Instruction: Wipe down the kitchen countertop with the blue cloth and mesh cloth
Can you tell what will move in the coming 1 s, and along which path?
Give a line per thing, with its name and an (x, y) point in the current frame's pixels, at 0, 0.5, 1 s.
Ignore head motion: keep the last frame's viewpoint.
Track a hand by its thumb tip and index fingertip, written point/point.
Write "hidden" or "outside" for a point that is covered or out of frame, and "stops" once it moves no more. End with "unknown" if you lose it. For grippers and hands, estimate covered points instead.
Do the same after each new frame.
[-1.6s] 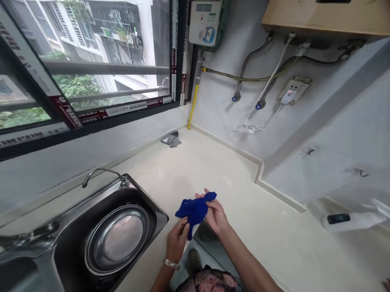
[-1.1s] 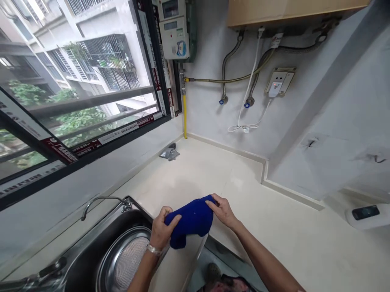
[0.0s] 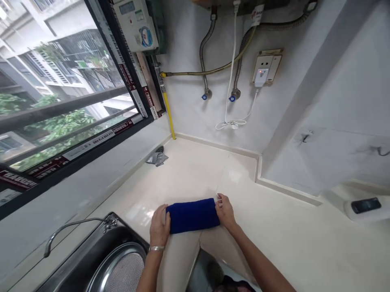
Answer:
left hand: (170, 218)/(169, 208) (185, 238)/(180, 222) (181, 239)/(183, 228)
right hand: (215, 204)/(214, 198) (207, 212)/(207, 203) (211, 212)/(209, 201)

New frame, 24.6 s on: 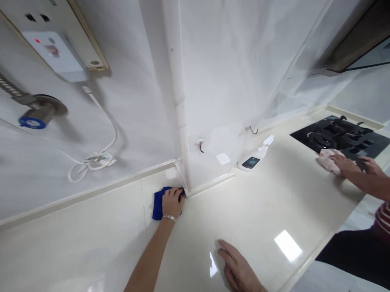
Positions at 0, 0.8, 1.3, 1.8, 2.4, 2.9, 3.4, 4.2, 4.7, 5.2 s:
blue cloth: (166, 203) (160, 231) (162, 183) (164, 196) (198, 264) (199, 261) (217, 232) (220, 247) (214, 249) (249, 222)
left hand: (180, 195)/(182, 191) (176, 219)/(179, 211) (173, 172)/(172, 169) (177, 189)/(179, 184) (214, 277)/(220, 257) (208, 286)/(211, 280) (206, 262)/(211, 255) (215, 246)/(213, 242) (184, 240)/(182, 230) (155, 221)/(145, 213)

